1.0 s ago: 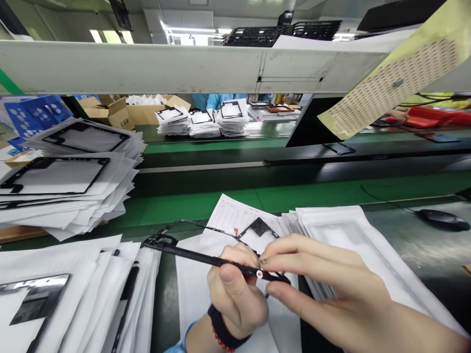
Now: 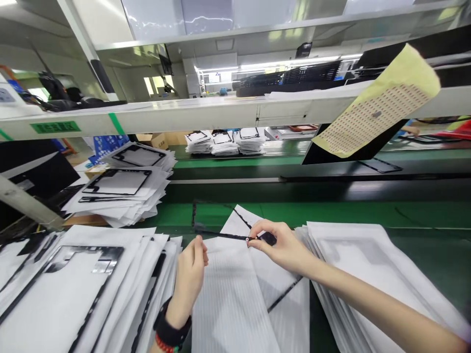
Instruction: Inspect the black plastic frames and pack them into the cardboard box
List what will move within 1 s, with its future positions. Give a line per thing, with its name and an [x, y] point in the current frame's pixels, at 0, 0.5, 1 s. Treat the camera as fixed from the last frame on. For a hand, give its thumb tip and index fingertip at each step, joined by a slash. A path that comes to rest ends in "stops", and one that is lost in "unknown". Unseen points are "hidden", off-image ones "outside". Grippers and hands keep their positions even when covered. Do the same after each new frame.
black plastic frame with a small sticker: [227, 222] [219, 271] [222, 270]
white foam sleeve: [228, 299] [228, 299] [219, 287]
left hand: [201, 235]/[208, 250] [193, 272]/[194, 272] [205, 267]/[204, 265]
right hand: [249, 238]/[251, 241] [246, 309]/[244, 314] [224, 231]/[217, 206]

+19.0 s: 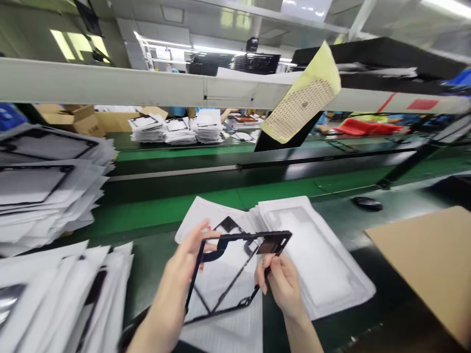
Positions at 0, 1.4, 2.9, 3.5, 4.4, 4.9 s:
black plastic frame: [232, 275] [211, 342] [208, 298] [239, 267] [173, 300] [192, 282]
left hand: [204, 244]/[216, 229] outside/[216, 324] [136, 253]/[98, 233] [152, 268]/[131, 303] unknown
right hand: [278, 257]/[268, 269] [258, 331]/[237, 341] [273, 248]/[259, 286] [347, 292]/[297, 264] [249, 249]/[234, 257] [221, 274]/[222, 277]

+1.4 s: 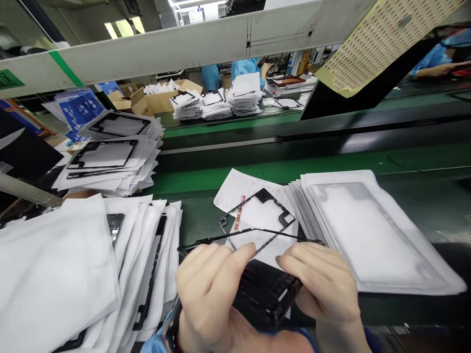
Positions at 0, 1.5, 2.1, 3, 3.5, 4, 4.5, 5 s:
black plastic frame: [250, 265] [246, 239] [279, 213] [221, 224] [233, 221] [245, 194] [256, 210] [257, 205]
left hand: [272, 289]/[255, 250] [188, 200]/[162, 182] [200, 210]/[189, 227] [209, 252]/[239, 269] [220, 266]/[245, 313] [199, 226]/[225, 210] [214, 244]/[220, 214] [211, 229]/[213, 214]
right hand: [293, 269]/[272, 273] [318, 207]/[297, 238] [419, 245]/[349, 215] [289, 206]/[272, 211] [258, 224]/[259, 229] [276, 227]/[270, 235] [295, 230]/[281, 226] unknown

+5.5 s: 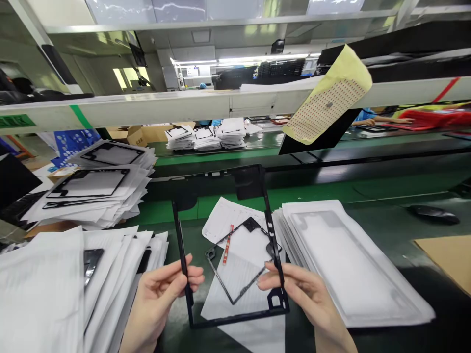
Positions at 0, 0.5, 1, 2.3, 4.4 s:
black plastic frame: [228, 247] [232, 257] [235, 268] [299, 280] hidden
left hand: [191, 271]/[188, 256] [188, 249]/[190, 245] [182, 261]/[193, 251] [208, 288]/[222, 301] unknown
right hand: [282, 277]/[266, 266] [283, 267]/[272, 269] [292, 262]/[281, 268] [287, 275]/[272, 277] unknown

